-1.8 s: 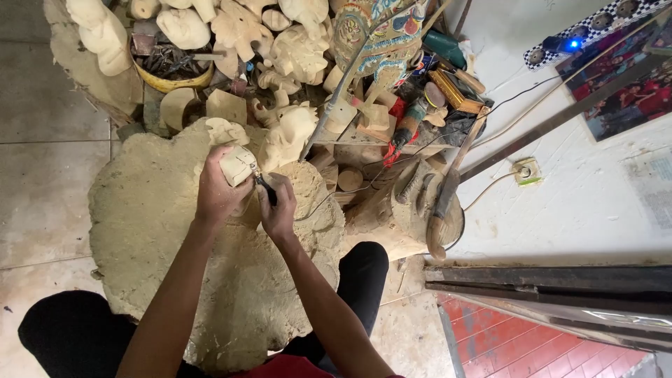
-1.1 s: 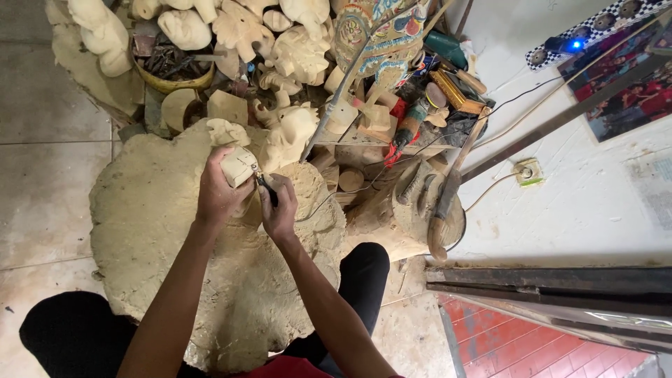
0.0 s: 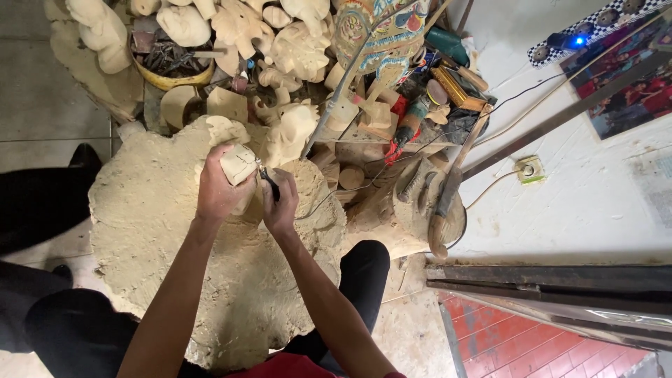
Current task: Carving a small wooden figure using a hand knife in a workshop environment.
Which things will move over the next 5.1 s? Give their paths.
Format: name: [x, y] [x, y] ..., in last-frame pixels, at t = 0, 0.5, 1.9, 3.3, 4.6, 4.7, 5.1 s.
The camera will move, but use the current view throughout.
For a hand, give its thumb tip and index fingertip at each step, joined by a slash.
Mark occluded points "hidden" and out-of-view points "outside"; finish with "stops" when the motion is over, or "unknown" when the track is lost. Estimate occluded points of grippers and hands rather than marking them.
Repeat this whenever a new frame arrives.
left hand: [257, 170]/[231, 143] [253, 173]/[230, 146] [250, 173]/[227, 144] [249, 184]/[223, 149] [243, 187]/[221, 154] stops
right hand: [264, 179]/[267, 175] [260, 183]/[264, 180] [259, 185]/[263, 180] [259, 187]/[263, 178] [253, 193]/[259, 183] [259, 188]/[264, 178] [258, 186]/[265, 177]

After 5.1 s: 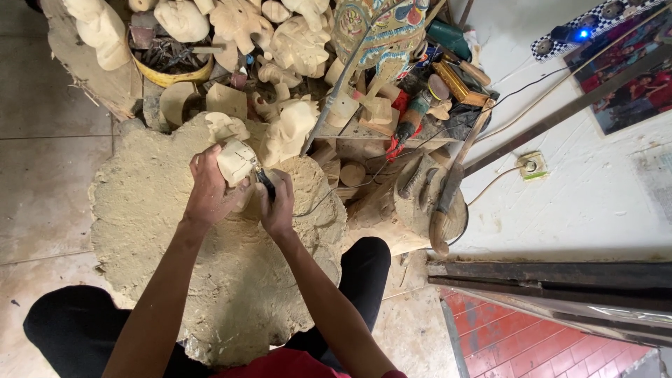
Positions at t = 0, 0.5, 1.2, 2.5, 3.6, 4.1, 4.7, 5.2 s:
left hand: [243, 182]/[220, 148] [241, 182]/[219, 149] [250, 181]/[222, 143] [257, 174]/[230, 137] [253, 171]/[228, 136] [260, 171]/[231, 136] [256, 171]/[227, 137] [253, 166]/[225, 139]

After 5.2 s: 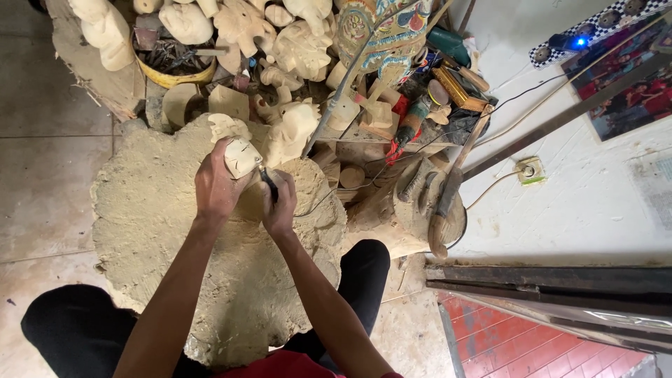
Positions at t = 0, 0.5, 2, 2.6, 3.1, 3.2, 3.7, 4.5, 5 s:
black-handled carving knife: [270, 184] [269, 183] [275, 171] [277, 174] [263, 179] [260, 182] [263, 180] [270, 175] [270, 175]

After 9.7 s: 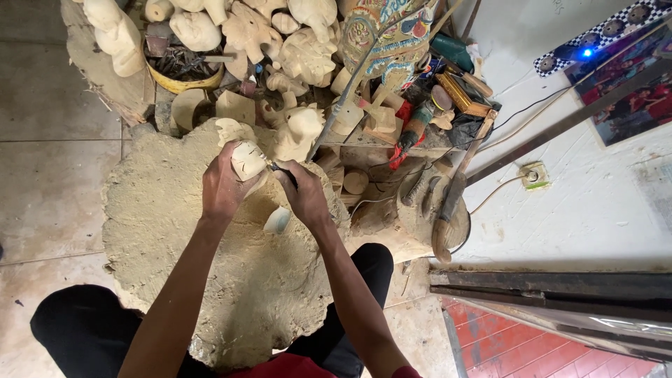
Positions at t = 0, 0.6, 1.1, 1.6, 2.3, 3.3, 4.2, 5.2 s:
black-handled carving knife: [284, 172] [278, 177] [279, 173] [283, 170] [286, 170] [281, 168] [277, 156] [274, 150]
right hand: [275, 173]/[275, 170] [269, 177]/[266, 175] [269, 173]/[267, 172] [274, 172]/[273, 171] [276, 171]/[275, 171] [271, 169]/[270, 169] [275, 158]/[272, 154] [267, 152]/[263, 147]

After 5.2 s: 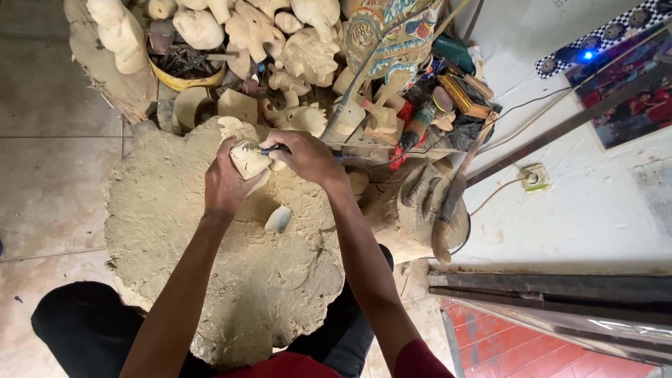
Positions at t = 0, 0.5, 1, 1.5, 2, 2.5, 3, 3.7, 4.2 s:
small pale wooden head figure with dark lines: [250, 161] [250, 161] [249, 161] [249, 160] [254, 164] [260, 164] [263, 165] [261, 173] [261, 172]
black-handled carving knife: [276, 149] [270, 150] [283, 157] [288, 163] [291, 163] [291, 162] [291, 164] [286, 171] [286, 174]
left hand: [267, 171]/[232, 136] [267, 170]/[232, 136] [265, 170]/[230, 135] [264, 170]/[231, 137] [268, 179]/[241, 144] [271, 188]/[258, 141] [275, 184]/[263, 145] [274, 191]/[261, 153] [275, 189]/[263, 152]
right hand: [269, 151]/[265, 146] [264, 155]/[259, 150] [276, 161]/[276, 156] [279, 162]/[276, 161] [286, 164]/[282, 159] [287, 164]/[285, 157] [288, 159]/[285, 160] [285, 169]/[281, 171] [286, 174]/[279, 174]

